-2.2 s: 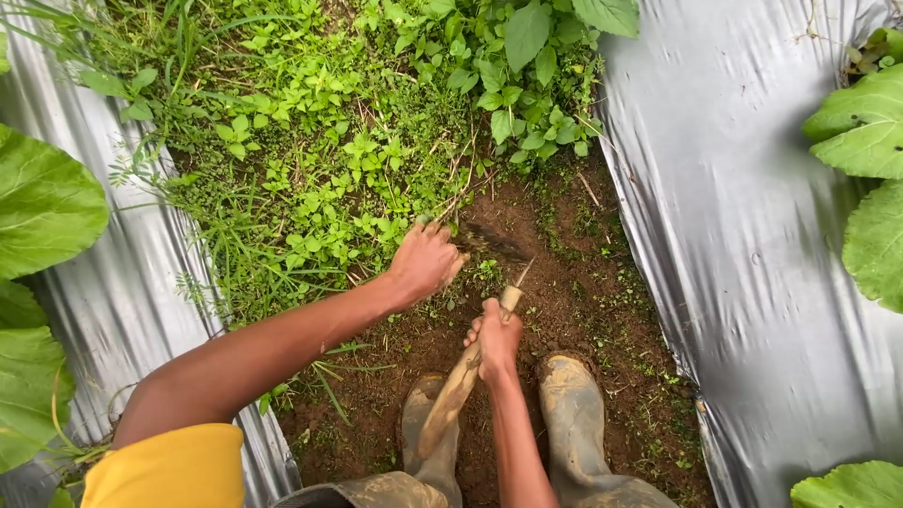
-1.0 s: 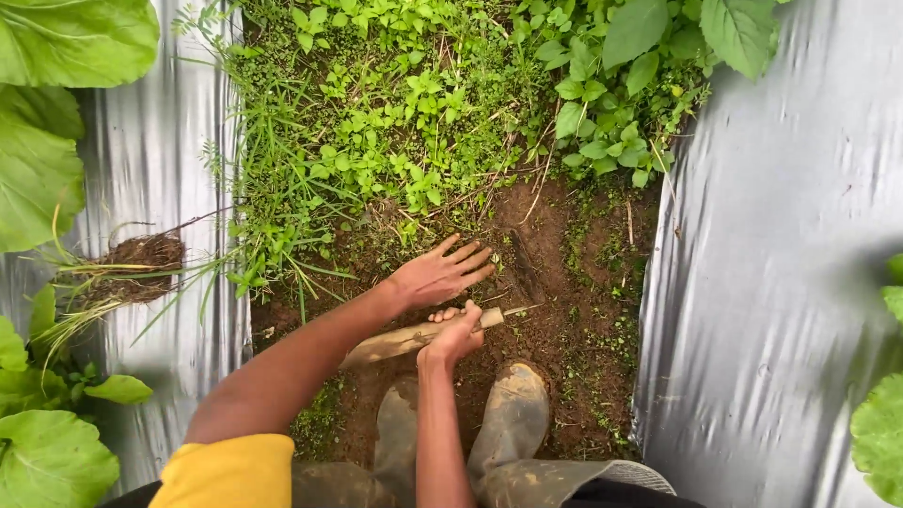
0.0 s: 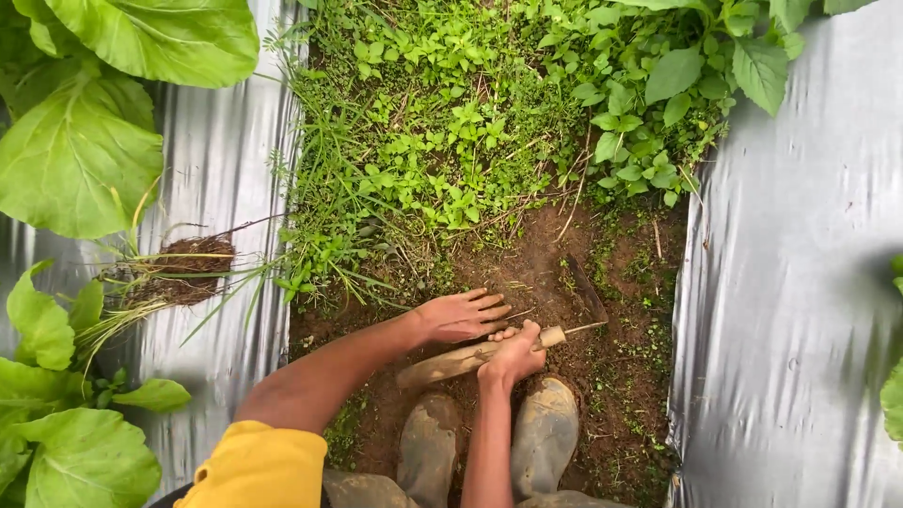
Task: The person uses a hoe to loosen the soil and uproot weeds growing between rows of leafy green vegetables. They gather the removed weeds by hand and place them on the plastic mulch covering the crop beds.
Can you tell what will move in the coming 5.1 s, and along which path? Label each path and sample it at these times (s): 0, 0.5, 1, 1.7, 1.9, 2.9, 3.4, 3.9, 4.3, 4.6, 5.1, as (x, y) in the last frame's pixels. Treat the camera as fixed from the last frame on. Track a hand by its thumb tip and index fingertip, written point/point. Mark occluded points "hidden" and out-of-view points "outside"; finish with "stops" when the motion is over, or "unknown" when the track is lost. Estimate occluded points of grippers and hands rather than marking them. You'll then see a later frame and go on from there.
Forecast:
small hoe with wooden handle: (542, 340) (481, 353) (488, 356) (486, 311) (476, 318) (495, 308) (523, 312) (556, 302) (541, 271) (538, 286) (519, 286)
left hand: (476, 330)/(500, 323) (408, 288)/(412, 282) (425, 284)/(432, 281) (449, 258)/(445, 210) (445, 272)/(447, 264) (450, 253)/(463, 246) (483, 235)/(484, 205) (517, 227)/(516, 194) (502, 229)/(497, 220) (468, 275)/(461, 271) (438, 272)/(422, 276)
right hand: (526, 325)/(523, 331) (468, 333)/(458, 343) (479, 340)/(469, 347) (462, 318)/(461, 329) (461, 334)/(462, 343) (480, 291)/(470, 307) (511, 293)/(502, 307) (537, 285)/(536, 292) (523, 256)/(514, 268) (523, 272)/(515, 285) (505, 270)/(494, 283)

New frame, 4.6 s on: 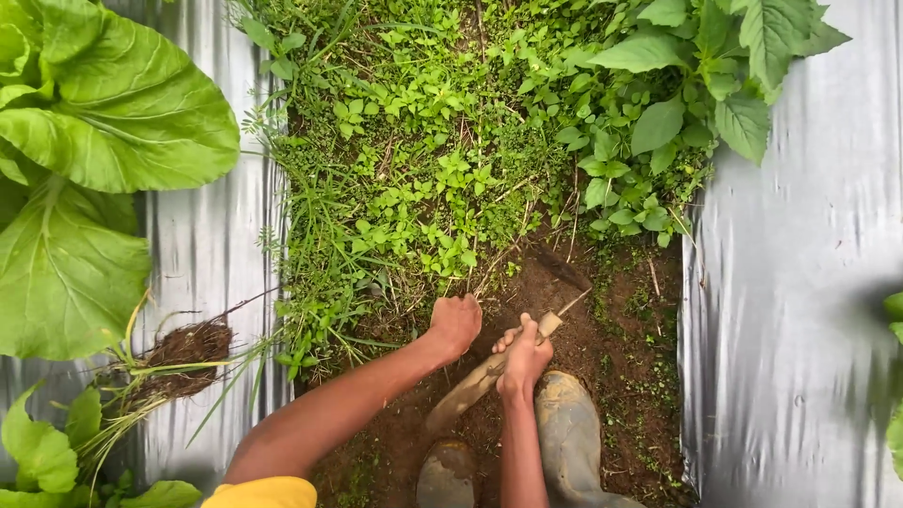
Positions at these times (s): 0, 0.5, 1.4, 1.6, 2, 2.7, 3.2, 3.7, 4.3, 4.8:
small hoe with wooden handle: (543, 329) (525, 332) (524, 342) (506, 358) (512, 348) (539, 342) (526, 360) (510, 360) (533, 350) (538, 350)
left hand: (470, 314)/(463, 309) (440, 314)/(425, 320) (474, 298)/(476, 300) (473, 297)/(473, 304) (461, 294)/(463, 302) (483, 299)/(478, 290) (481, 304)/(479, 287) (477, 294)/(479, 297) (468, 305)/(468, 299) (464, 303)/(465, 297)
right hand: (527, 316)/(520, 329) (509, 317)/(500, 331) (506, 328)/(499, 343) (489, 346)/(485, 360) (491, 343)/(486, 354) (518, 333)/(513, 347) (506, 349)/(503, 362) (491, 350)/(488, 363) (514, 335)/(499, 351) (519, 339)/(506, 359)

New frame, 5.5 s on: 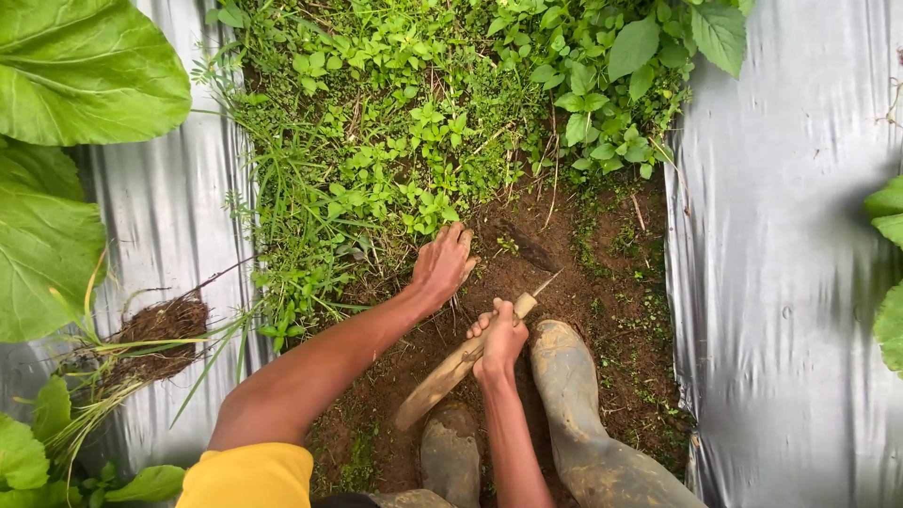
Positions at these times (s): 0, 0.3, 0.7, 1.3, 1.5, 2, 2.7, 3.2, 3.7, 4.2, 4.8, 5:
small hoe with wooden handle: (519, 309) (539, 310) (517, 320) (490, 327) (511, 292) (506, 282) (487, 296) (494, 285) (503, 281) (503, 282) (497, 286) (464, 293)
left hand: (467, 263)/(462, 241) (465, 249)/(477, 239) (463, 256)/(467, 266) (454, 259)/(465, 246) (427, 265)/(440, 234) (452, 261)/(465, 233) (421, 264)/(429, 255) (417, 234)/(437, 209) (446, 250)/(440, 225) (433, 235)/(436, 243) (419, 254)/(420, 256) (414, 279)/(421, 271)
right hand: (497, 300)/(495, 314) (512, 303)/(512, 311) (497, 309)/(493, 323) (469, 313)/(467, 328) (487, 281)/(485, 295) (487, 273)/(484, 287) (464, 293)/(460, 303) (471, 286)/(471, 301) (482, 281)/(474, 296) (478, 277)/(474, 294) (470, 278)/(464, 290) (440, 294)/(435, 303)

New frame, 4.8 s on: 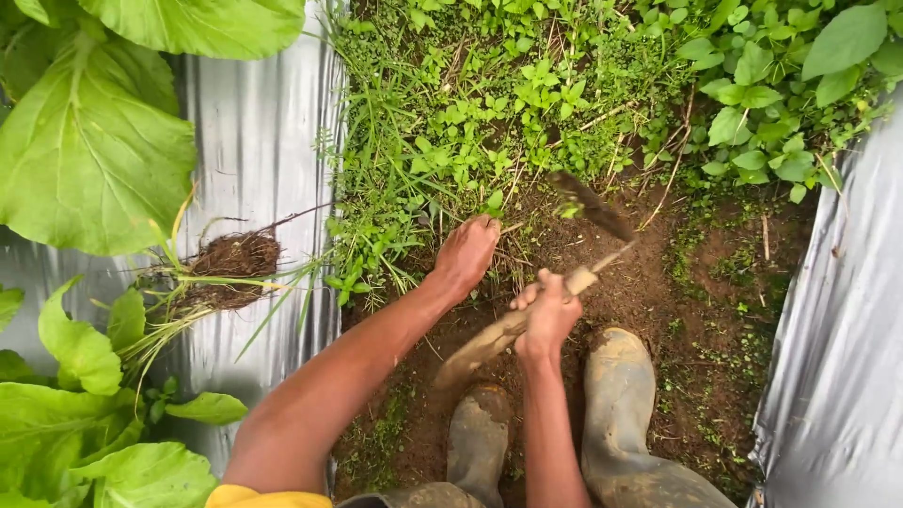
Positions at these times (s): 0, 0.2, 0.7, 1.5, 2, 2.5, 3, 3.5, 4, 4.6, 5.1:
small hoe with wooden handle: (573, 285) (531, 282) (544, 271) (629, 294) (623, 286) (624, 290) (596, 284) (584, 282) (569, 291) (542, 305) (638, 285)
left hand: (495, 232)/(492, 232) (480, 254)/(487, 247) (495, 278)/(487, 263) (488, 303)/(522, 288) (476, 312)/(489, 299) (508, 292)/(519, 274) (500, 281)/(511, 257) (518, 240)/(509, 196) (514, 254)/(525, 212) (510, 251)/(518, 231) (475, 253)/(484, 240)
right hand: (544, 270)/(535, 282) (504, 277)/(497, 286) (517, 270)/(510, 281) (604, 278)/(591, 294) (594, 273)/(586, 286) (595, 275)/(588, 290) (565, 271)/(559, 285) (556, 278)/(551, 292) (542, 286)/(536, 297) (517, 315)/(520, 323) (605, 276)/(598, 289)

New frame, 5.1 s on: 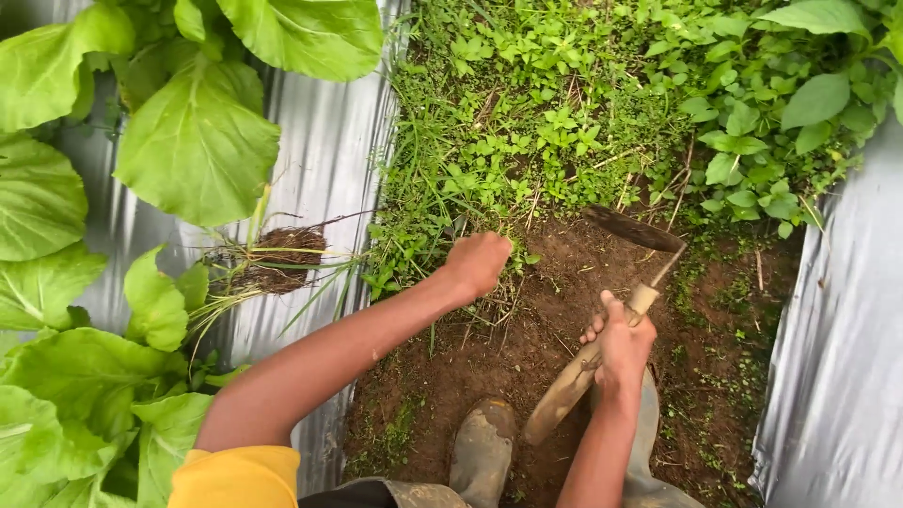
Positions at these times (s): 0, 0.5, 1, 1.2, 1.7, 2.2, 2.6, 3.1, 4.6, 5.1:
small hoe with wooden handle: (636, 305) (565, 277) (534, 259) (577, 189) (545, 245) (553, 258) (545, 266) (555, 258) (574, 269) (617, 246)
left hand: (489, 271)/(498, 261) (501, 238)/(505, 200) (491, 254)/(472, 243) (487, 253)/(475, 244) (487, 253)/(474, 243) (486, 258)/(478, 248) (489, 257)/(481, 249) (488, 256)/(480, 248) (501, 255)/(483, 240) (521, 250)/(509, 238)
right hand: (607, 296)/(600, 307) (542, 280)/(540, 294) (515, 274)/(510, 281) (543, 195)/(541, 210) (527, 258)/(526, 273) (534, 271)/(533, 282) (527, 278)/(527, 287) (539, 275)/(538, 279) (557, 284)/(562, 294) (590, 249)/(593, 259)

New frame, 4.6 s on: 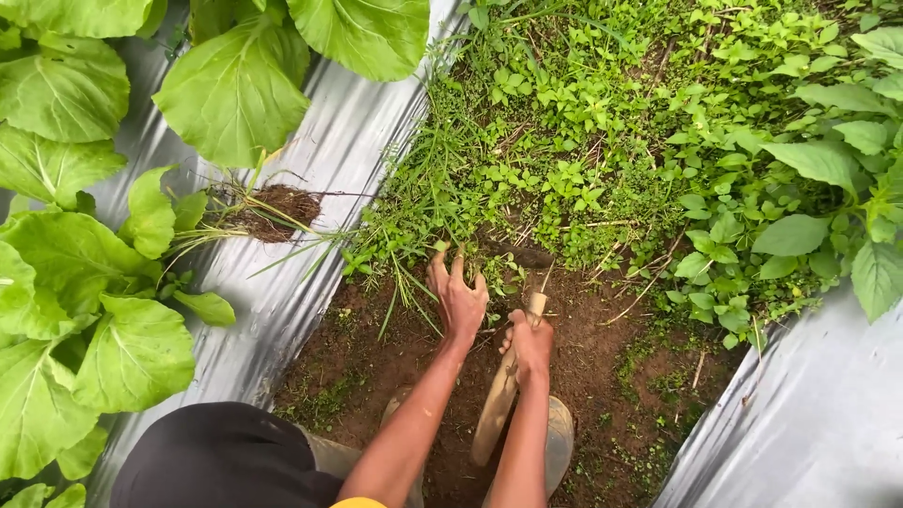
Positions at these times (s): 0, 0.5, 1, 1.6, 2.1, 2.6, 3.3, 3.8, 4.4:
small hoe with wooden handle: (535, 309) (578, 303) (525, 314) (578, 308) (544, 302) (552, 310) (538, 303) (525, 306) (538, 308)
handful of small uprooted weeds: (471, 268) (490, 258) (481, 258) (472, 277) (481, 275) (477, 281) stops
left hand: (475, 273)/(463, 254) (499, 275)/(493, 260) (483, 271)/(488, 262) (470, 288)/(477, 278) (475, 288)/(462, 247) (485, 287)/(477, 273) (479, 300)/(474, 279) (473, 296)/(468, 275) (478, 302)/(471, 277)
right hand: (515, 317)/(515, 327) (553, 296)/(553, 306) (505, 321)/(502, 329) (553, 308)/(552, 315) (521, 306)/(517, 316) (526, 309)/(524, 321) (519, 310)/(515, 314) (505, 314)/(503, 319) (520, 318)/(520, 321)

